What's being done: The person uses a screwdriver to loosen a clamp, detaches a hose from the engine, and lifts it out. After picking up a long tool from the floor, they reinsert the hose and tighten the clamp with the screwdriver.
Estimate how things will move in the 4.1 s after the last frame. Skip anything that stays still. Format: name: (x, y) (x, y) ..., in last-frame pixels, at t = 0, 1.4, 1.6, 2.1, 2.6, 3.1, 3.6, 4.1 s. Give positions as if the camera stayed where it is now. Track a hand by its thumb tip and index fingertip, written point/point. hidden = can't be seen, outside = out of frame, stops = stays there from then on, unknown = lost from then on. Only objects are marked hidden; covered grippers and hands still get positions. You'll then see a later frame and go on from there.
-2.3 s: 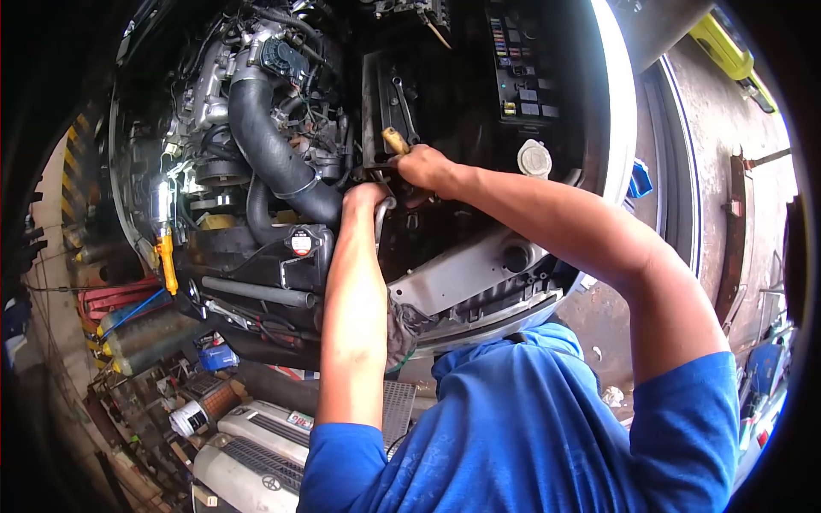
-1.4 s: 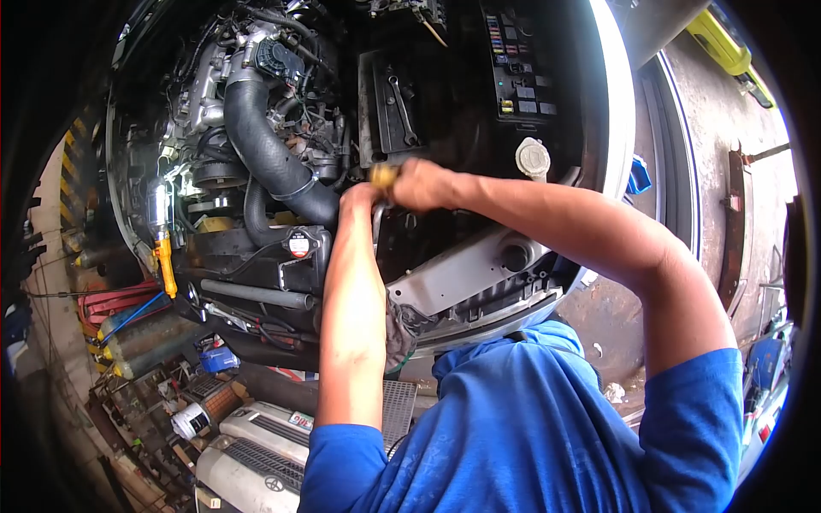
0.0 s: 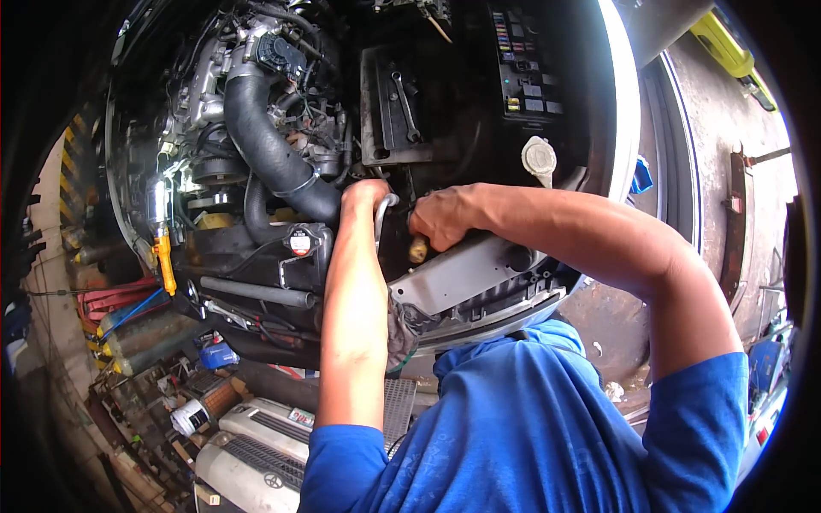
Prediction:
yellow-handled ratchet driver: (419, 245) (393, 156) (403, 221) (392, 156) (411, 240) (421, 249) (402, 223) (386, 167)
right hand: (419, 227)/(412, 223) (405, 197)/(400, 189) (419, 225)/(409, 220) (393, 189)/(399, 184) (425, 236)/(413, 234) (424, 234)/(413, 237) (417, 221)/(408, 218) (400, 194)/(406, 182)

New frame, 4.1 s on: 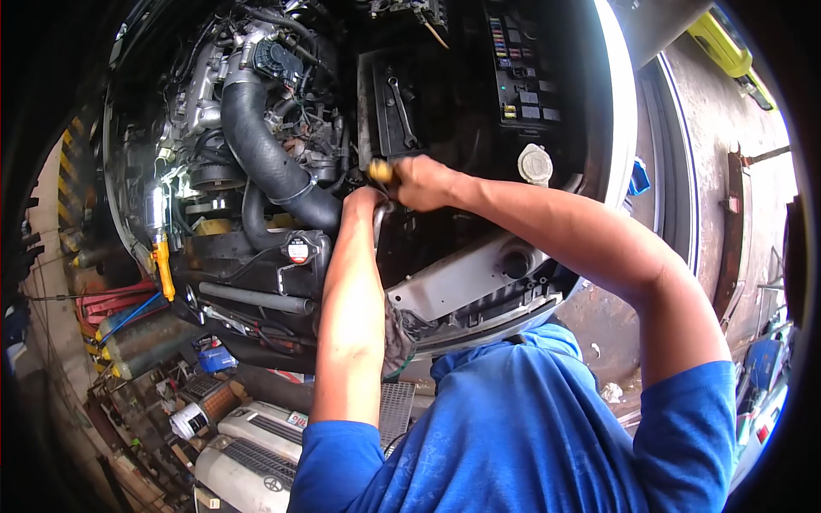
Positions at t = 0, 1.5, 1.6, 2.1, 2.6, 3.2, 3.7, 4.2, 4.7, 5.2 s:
yellow-handled ratchet driver: (384, 173) (433, 193) (434, 211) (293, 385) (222, 292) (232, 290) stops
large black rubber intake hose: (266, 160) (266, 160) (266, 160) (266, 160) (266, 160) (266, 160) (266, 160) (279, 171) (277, 173) (271, 176)
left hand: (384, 196)/(384, 201) (387, 152)/(389, 169) (395, 143)/(396, 160) (292, 354)/(293, 346) (261, 391)/(274, 380) (246, 332)/(255, 322) (354, 269)/(344, 253) (346, 214)/(343, 223) (353, 196)/(339, 201) (344, 194)/(339, 198)
right hand: (398, 201)/(403, 188) (406, 231)/(427, 226) (407, 248)/(426, 239) (270, 415)/(275, 390) (207, 313)/(212, 282) (372, 196)/(389, 193) (327, 234)/(337, 198) (320, 231)/(328, 210) (316, 224)/(335, 208) (318, 224)/(336, 207)

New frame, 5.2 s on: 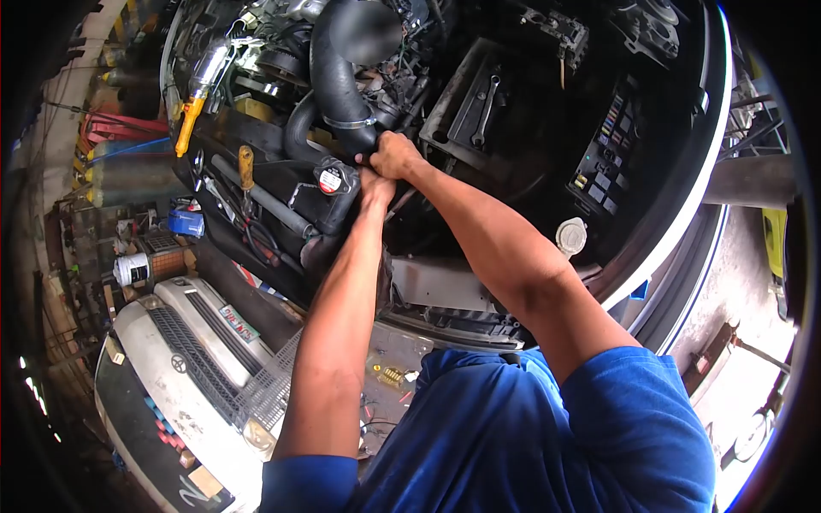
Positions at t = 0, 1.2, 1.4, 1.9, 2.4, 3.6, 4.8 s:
large black rubber intake hose: (339, 95) (343, 99) (350, 111) (346, 113) (351, 106) (361, 111) (362, 85)
left hand: (394, 150)/(386, 149) (396, 171)/(389, 173) (394, 164)/(380, 164) (398, 171)/(373, 168) (399, 176)/(381, 176) (348, 140)/(346, 164) (342, 137)/(326, 133)
right hand: (356, 162)/(380, 155) (369, 144)/(378, 161) (367, 145)/(380, 161) (363, 145)/(382, 159) (362, 146)/(384, 159) (381, 156)/(385, 178) (348, 148)/(338, 140)

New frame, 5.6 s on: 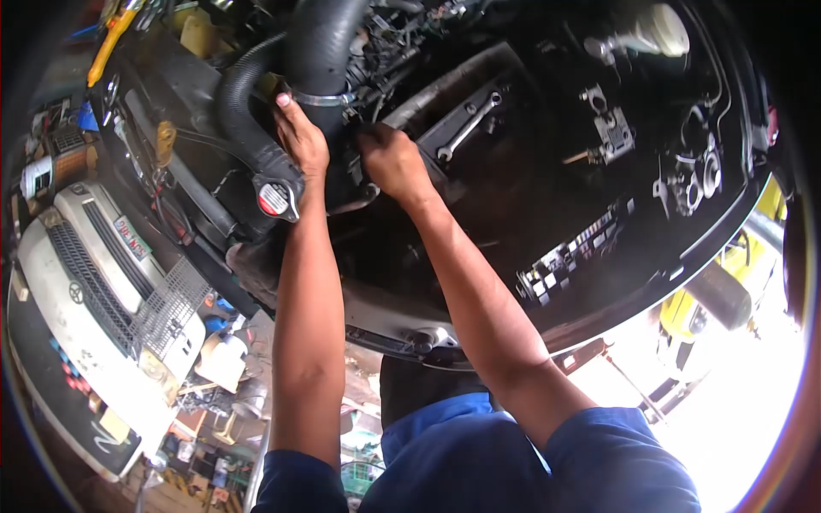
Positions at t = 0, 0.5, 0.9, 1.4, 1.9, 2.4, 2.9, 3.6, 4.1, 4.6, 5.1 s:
large black rubber intake hose: (317, 62) (309, 46) (321, 39) (312, 117) (319, 62) (338, 63) (350, 56) (346, 46) (333, 64) (336, 55) (346, 51)
metal hose clamp: (322, 100) (322, 100) (322, 100) (322, 100) hidden hidden hidden hidden hidden (322, 112) (330, 73)
left hand: (282, 93)/(279, 93) (286, 94)/(294, 89) (299, 99)/(289, 90) (299, 84)/(294, 45) (399, 3)/outside outside outside outside outside outside outside
right hand: (365, 136)/(363, 133) (370, 183)/(377, 182) (423, 201)/(434, 187) (333, 156)/(367, 153) (276, 90)/(354, 67) (296, 83)/(348, 55) (304, 68)/(366, 42) (300, 78)/(365, 40) (305, 176)/(320, 142) (305, 141)/(341, 92) (315, 101)/(362, 51)

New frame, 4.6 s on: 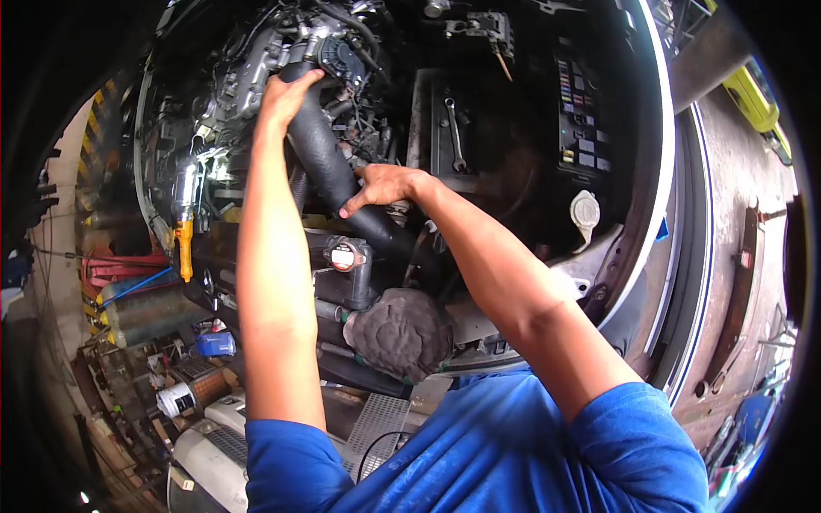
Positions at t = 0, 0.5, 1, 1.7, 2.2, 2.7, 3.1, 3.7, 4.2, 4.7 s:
metal hose clamp: (350, 201) (330, 173) (313, 146) (313, 146) (317, 146) (310, 136) (303, 125) (292, 113) (289, 83) (294, 78)
left hand: (317, 73)/(297, 78) (304, 83)/(277, 80) (305, 162)/(295, 154) (297, 169)/(294, 162) (300, 175)/(295, 160) (299, 148)/(278, 147) (307, 121)/(281, 135) (305, 103)/(282, 121) (312, 79)/(273, 90) (317, 78)/(273, 86)
right hand: (344, 217)/(354, 183) (324, 185)/(338, 148) (316, 140)/(336, 145) (327, 129)/(329, 142) (330, 129)/(323, 146) (342, 131)/(335, 136) (331, 128)/(324, 132) (320, 132)/(322, 142) (306, 174)/(329, 144) (305, 163)/(332, 139)

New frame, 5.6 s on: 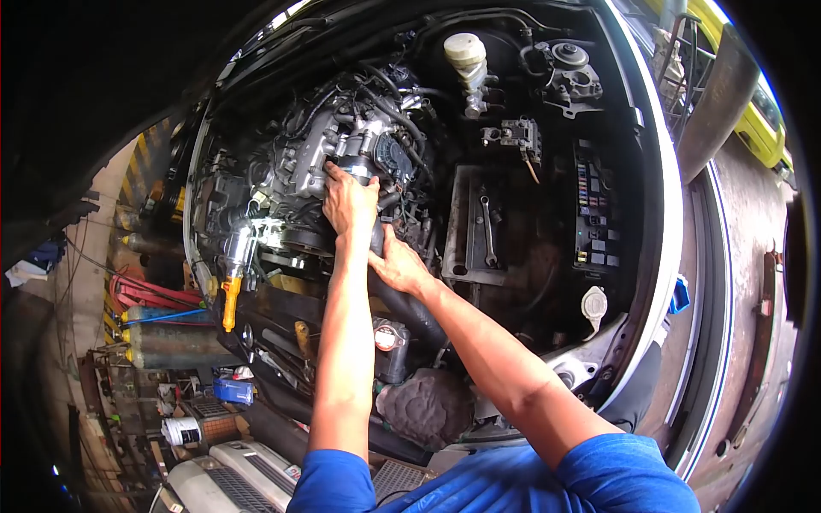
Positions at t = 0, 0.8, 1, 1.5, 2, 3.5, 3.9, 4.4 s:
large black rubber intake hose: (376, 239) (368, 233) (374, 234) (372, 236) (369, 242) (373, 256) (365, 258) (377, 262)
left hand: (375, 180)/(324, 163) (375, 174)/(330, 154) (377, 171)/(328, 153) (371, 178)/(326, 170) (365, 186)/(325, 176) (366, 190)/(320, 182) stops
right hand: (357, 251)/(387, 229) (355, 251)/(386, 232) (357, 251)/(387, 229) (358, 250)/(382, 232) (353, 259)/(382, 240) (375, 225)/(377, 225) (371, 225)/(379, 226) (379, 221)/(377, 222)

